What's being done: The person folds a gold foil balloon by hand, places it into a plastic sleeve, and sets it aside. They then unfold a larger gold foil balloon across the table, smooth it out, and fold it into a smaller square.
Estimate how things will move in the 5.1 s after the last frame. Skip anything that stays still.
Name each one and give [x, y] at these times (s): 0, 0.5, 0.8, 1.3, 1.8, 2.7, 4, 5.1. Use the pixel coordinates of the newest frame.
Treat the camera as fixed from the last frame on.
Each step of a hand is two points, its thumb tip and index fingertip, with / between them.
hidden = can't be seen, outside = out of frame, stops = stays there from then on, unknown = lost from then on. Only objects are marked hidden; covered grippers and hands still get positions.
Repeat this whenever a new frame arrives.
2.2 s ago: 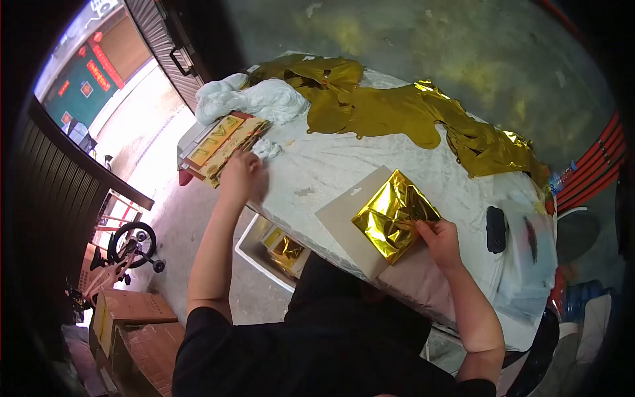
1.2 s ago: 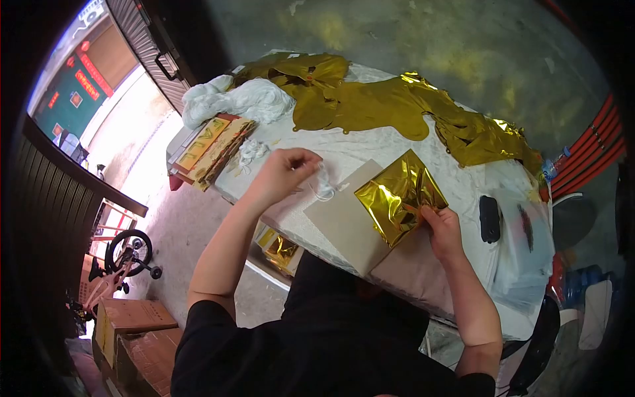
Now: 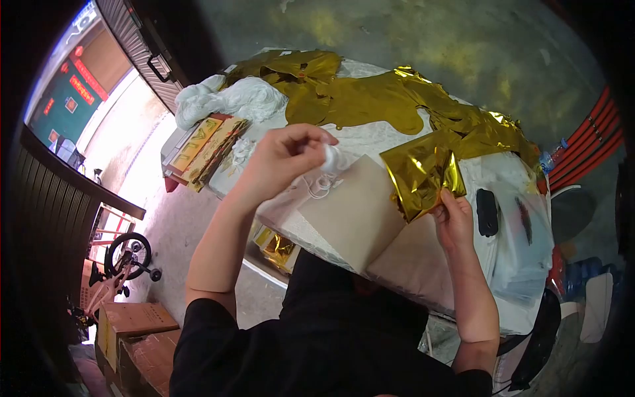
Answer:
folded gold foil balloon: [423, 175] [426, 176] [422, 177] [418, 178] [395, 183] [398, 219] stops
gray cardboard backing card: [355, 212] [355, 212] [355, 212] [355, 212] [374, 225] [392, 219] stops
small white ribbon coil: [332, 159] [366, 210] [366, 210] [366, 210] hidden hidden hidden hidden
small white ribbon coil: [320, 185] [336, 180] [299, 171] [250, 160] hidden hidden hidden hidden
left hand: [325, 155]/[327, 147] [340, 188]/[339, 178] [324, 184]/[324, 176] [244, 169]/[246, 159] [350, 249]/[356, 224] [384, 239]/[396, 217] [375, 250]/[391, 230] [385, 255]/[396, 245]
right hand: [446, 190]/[439, 191] [449, 191]/[441, 192] [445, 191]/[437, 193] [445, 190]/[436, 192] [427, 185]/[422, 193] [414, 214]/[413, 211] [398, 243]/[415, 202] [399, 242]/[415, 203]

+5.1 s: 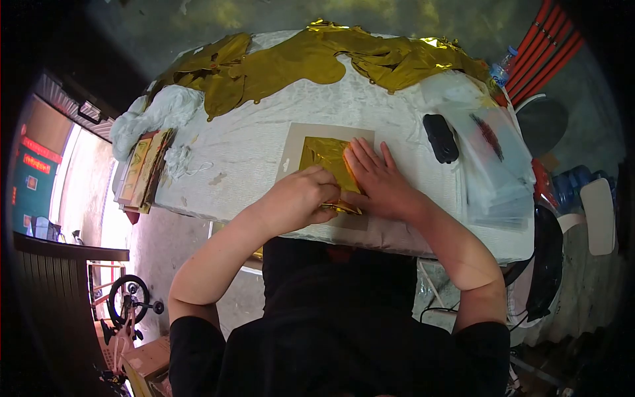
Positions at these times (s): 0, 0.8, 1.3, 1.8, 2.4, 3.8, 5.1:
left hand: [329, 214]/[337, 199] [324, 217]/[335, 209] [326, 211]/[335, 198] [327, 212]/[334, 204] [319, 223]/[330, 211] [332, 237]/[352, 216] [324, 205]/[330, 156]
right hand: [346, 195]/[350, 149] [347, 195]/[350, 149] [346, 197]/[350, 149] [346, 196]/[351, 148] [344, 196]/[350, 149] [344, 201]/[351, 148] [355, 220]/[351, 150]

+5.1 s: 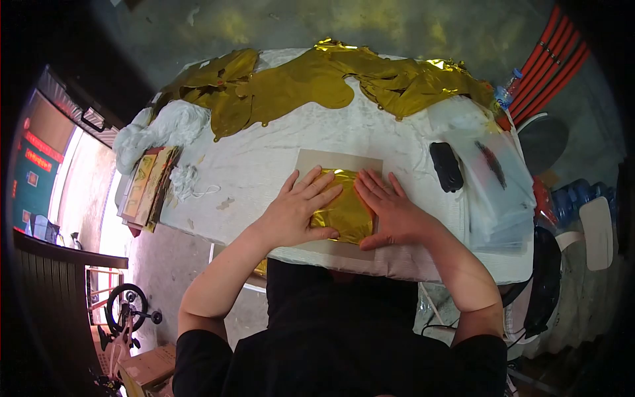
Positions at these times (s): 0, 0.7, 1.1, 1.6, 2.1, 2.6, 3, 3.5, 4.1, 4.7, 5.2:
folded gold foil balloon: [344, 206] [372, 203] [369, 201] [366, 183] [366, 182] [370, 199] [373, 200] hidden hidden [371, 198] [348, 190]
gray cardboard backing card: [337, 204] [337, 204] [337, 204] [337, 204] [337, 204] [337, 204] [337, 204] [337, 204] [337, 204] [367, 204] [344, 195]
clear plastic sleeve with printed text: hidden hidden hidden [497, 174] [494, 173] [308, 165] [276, 193] [276, 190] [270, 184] stops
left hand: [332, 234]/[339, 186] [374, 232]/[378, 183] [376, 206]/[374, 171] [478, 194]/[482, 191] [472, 195]/[473, 188] [269, 191]/[273, 186] [244, 214]/[249, 199] [254, 211]/[255, 187] [326, 192]/[326, 175] [337, 172]/[333, 169] [316, 167]/[309, 178]
right hand: [362, 249]/[359, 180] [377, 198]/[381, 169] [374, 204]/[383, 171] stops

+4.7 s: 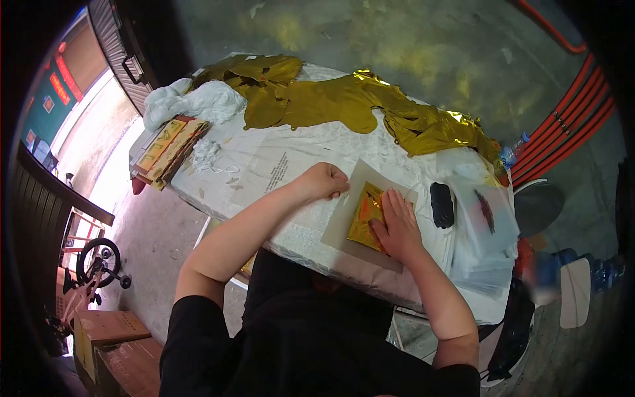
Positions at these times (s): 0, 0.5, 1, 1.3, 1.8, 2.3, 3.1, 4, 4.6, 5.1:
folded gold foil balloon: [371, 216] [353, 204] hidden hidden hidden hidden hidden hidden [356, 206] [366, 208]
gray cardboard backing card: [369, 216] [352, 204] hidden hidden hidden hidden hidden hidden [356, 206] [359, 206]
clear plastic sleeve with printed text: [289, 177] [286, 176] [286, 173] [286, 172] [288, 174] [289, 174] [288, 181] [295, 182] [305, 179] [307, 177]
left hand: [348, 186]/[344, 183] [331, 175]/[323, 184] [315, 184]/[314, 173] [311, 173]/[314, 164] [321, 179]/[327, 173] [309, 202]/[309, 190] [311, 215]/[308, 198] [335, 190]/[328, 187] [345, 203]/[339, 192] [341, 214]/[342, 192]
right hand: [373, 221]/[387, 193] [357, 209]/[367, 181] unknown

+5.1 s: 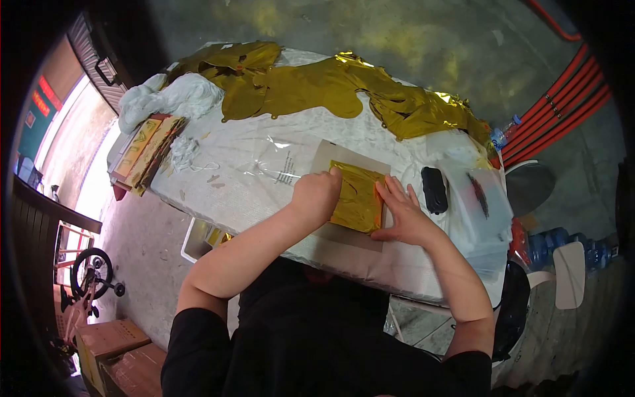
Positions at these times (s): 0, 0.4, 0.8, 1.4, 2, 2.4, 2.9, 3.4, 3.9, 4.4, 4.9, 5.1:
folded gold foil balloon: [355, 198] [351, 195] [347, 195] hidden hidden [342, 193] [338, 191] [334, 188] [336, 191] [335, 192] [329, 189] [317, 184]
gray cardboard backing card: [348, 197] [346, 195] [343, 196] hidden hidden [338, 193] [333, 191] [328, 188] [326, 188] [326, 190] [318, 187] [307, 182]
clear plastic sleeve with printed text: [292, 169] [286, 168] [277, 176] [276, 175] [275, 174] [279, 176] [279, 175] [282, 176] [284, 178] [281, 180] [291, 179] [287, 177]
left hand: [330, 205]/[330, 182] [326, 199]/[322, 179] [320, 195]/[316, 172] [311, 187]/[311, 169] [309, 189]/[313, 182] [314, 196]/[314, 183] [318, 197]/[315, 187] [327, 209]/[328, 176] [322, 205]/[325, 173] [319, 203]/[319, 164] [322, 208]/[324, 171] [324, 208]/[325, 171]

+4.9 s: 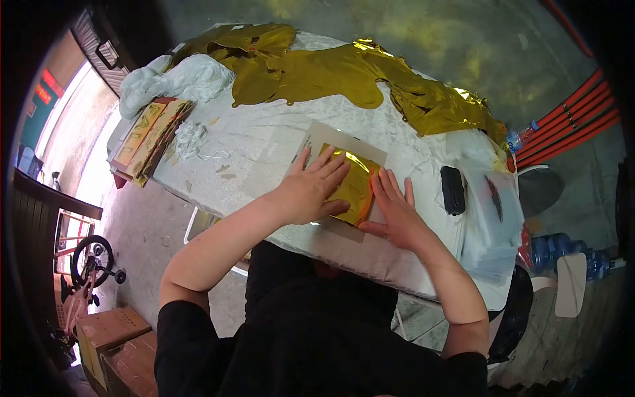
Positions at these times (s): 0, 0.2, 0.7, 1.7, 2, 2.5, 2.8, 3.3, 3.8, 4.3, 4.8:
folded gold foil balloon: [349, 185] [336, 179] [325, 173] [312, 179] [309, 175] [303, 168] [300, 168] [310, 162] [309, 160] [306, 162] [303, 164]
gray cardboard backing card: [337, 182] [326, 176] [314, 172] [312, 179] [309, 175] [303, 168] [300, 168] [310, 162] [309, 160] [305, 161] [301, 163]
left hand: [342, 205]/[344, 165] [343, 205]/[345, 165] [336, 193]/[332, 158] [333, 247]/[342, 225] [330, 247]/[339, 222] [330, 251]/[339, 225] [328, 251]/[339, 224] [334, 199]/[335, 185] [325, 192]/[324, 189] [320, 185]/[316, 182] [317, 183]/[312, 179]

